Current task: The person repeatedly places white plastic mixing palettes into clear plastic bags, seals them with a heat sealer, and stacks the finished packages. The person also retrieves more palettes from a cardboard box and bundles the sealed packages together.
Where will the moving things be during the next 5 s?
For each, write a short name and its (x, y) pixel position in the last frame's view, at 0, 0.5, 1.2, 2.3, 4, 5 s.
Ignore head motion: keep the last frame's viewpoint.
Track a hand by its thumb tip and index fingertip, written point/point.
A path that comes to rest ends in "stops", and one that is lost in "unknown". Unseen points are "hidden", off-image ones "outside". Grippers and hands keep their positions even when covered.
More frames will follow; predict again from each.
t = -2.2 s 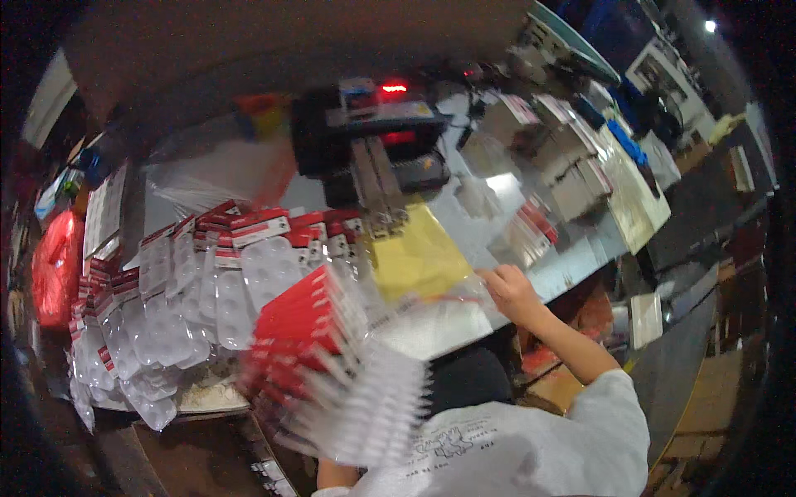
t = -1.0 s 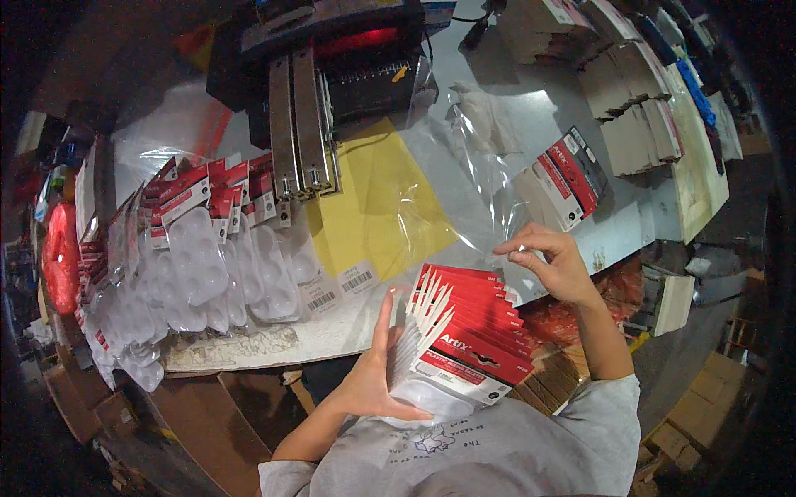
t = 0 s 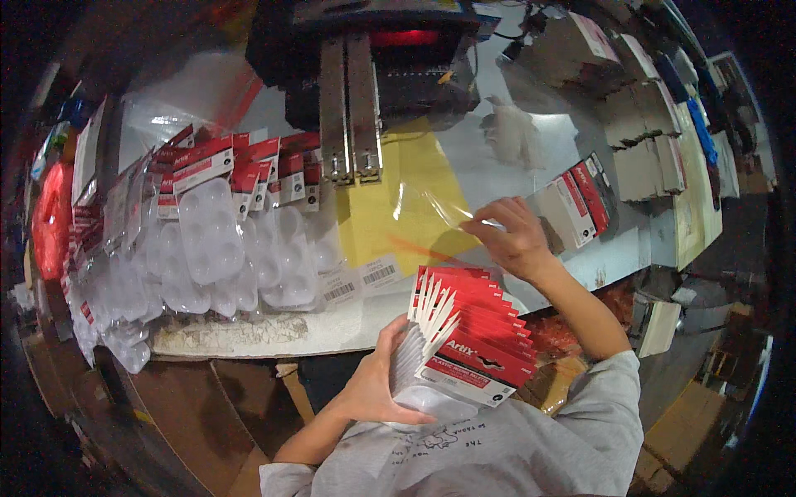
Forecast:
stack of packaged white palettes with red header cards: (458, 345) (463, 351) (457, 347) (432, 340) (435, 352) (411, 349)
large clear plastic bag: (429, 193) (455, 198) (491, 207) (457, 249) (432, 241) (434, 236)
left hand: (432, 417)/(403, 314) (439, 417)/(399, 304) (447, 404)/(407, 305) (430, 393)/(417, 335) (442, 378)/(381, 334) (422, 383)/(374, 325)
right hand: (480, 240)/(468, 230) (481, 271)/(480, 264) (507, 306)/(507, 304) (480, 344)/(481, 322) (483, 331)/(448, 330) (471, 353)/(484, 343)

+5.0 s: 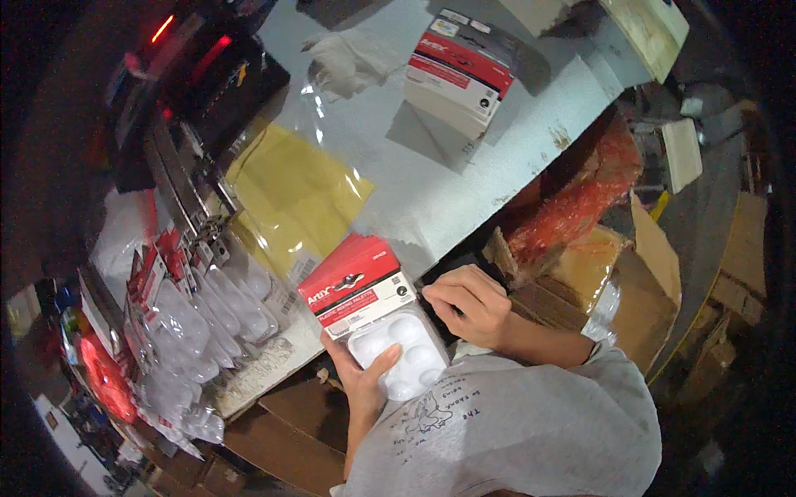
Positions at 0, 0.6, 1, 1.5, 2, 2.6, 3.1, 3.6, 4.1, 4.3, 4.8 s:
stack of packaged white palettes with red header cards: (377, 321) (371, 322) (370, 324) (373, 319) (399, 312) (433, 233) (456, 191) (415, 180) (398, 188) (394, 189) (391, 188)
large clear plastic bag: (330, 211) (322, 224) (320, 230) (325, 237) (349, 238) (439, 184) (492, 149) (430, 124) (422, 107) (409, 116) (395, 118)
left hand: (397, 351)/(338, 314) (385, 354)/(332, 318) (387, 354)/(333, 320) (393, 344)/(334, 317) (412, 343)/(340, 319) (435, 335)/(350, 283) (449, 325)/(346, 241) (428, 322)/(313, 256) (422, 309)/(308, 254) (411, 321)/(306, 254) (388, 313)/(311, 253)
right hand: (433, 300)/(434, 288) (425, 298)/(419, 283) (429, 315)/(430, 314) (441, 324)/(439, 324) (418, 327)/(418, 292) (472, 302)/(412, 227) (505, 297)/(443, 205) (491, 265)/(420, 203) (428, 243)/(410, 185) (420, 234)/(403, 183) (422, 256)/(400, 209)

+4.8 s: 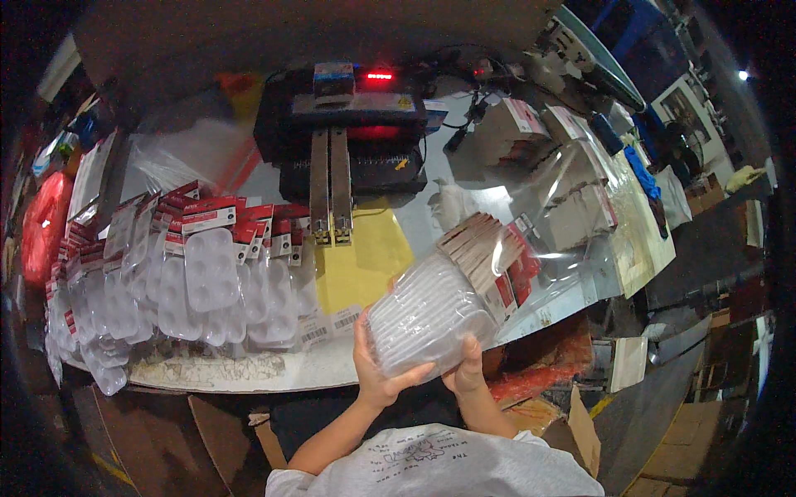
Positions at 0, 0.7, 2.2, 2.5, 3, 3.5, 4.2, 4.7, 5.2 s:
stack of packaged white palettes with red header cards: (448, 298) (437, 286) (411, 300) (413, 295) (430, 291) (440, 302) (440, 302) (440, 302) (433, 352)
large clear plastic bag: (491, 258) (460, 250) (390, 315) (386, 311) (420, 311) (430, 320) (422, 323) (424, 324) (442, 367)
left hand: (429, 366)/(383, 306) (412, 363)/(379, 311) (401, 354)/(346, 309) (396, 356)/(343, 312) (410, 356)/(411, 340) (371, 381)/(363, 379) (359, 380)/(353, 385) (362, 392)/(403, 415) (346, 416)/(343, 419)
right hand: (459, 343)/(446, 314) (489, 345)/(458, 299) (412, 402)/(407, 401) (362, 354)/(367, 298) (478, 360)/(483, 342) (391, 405)/(396, 391) (392, 420)/(395, 411) (496, 380)/(493, 372) (513, 404)/(520, 402)

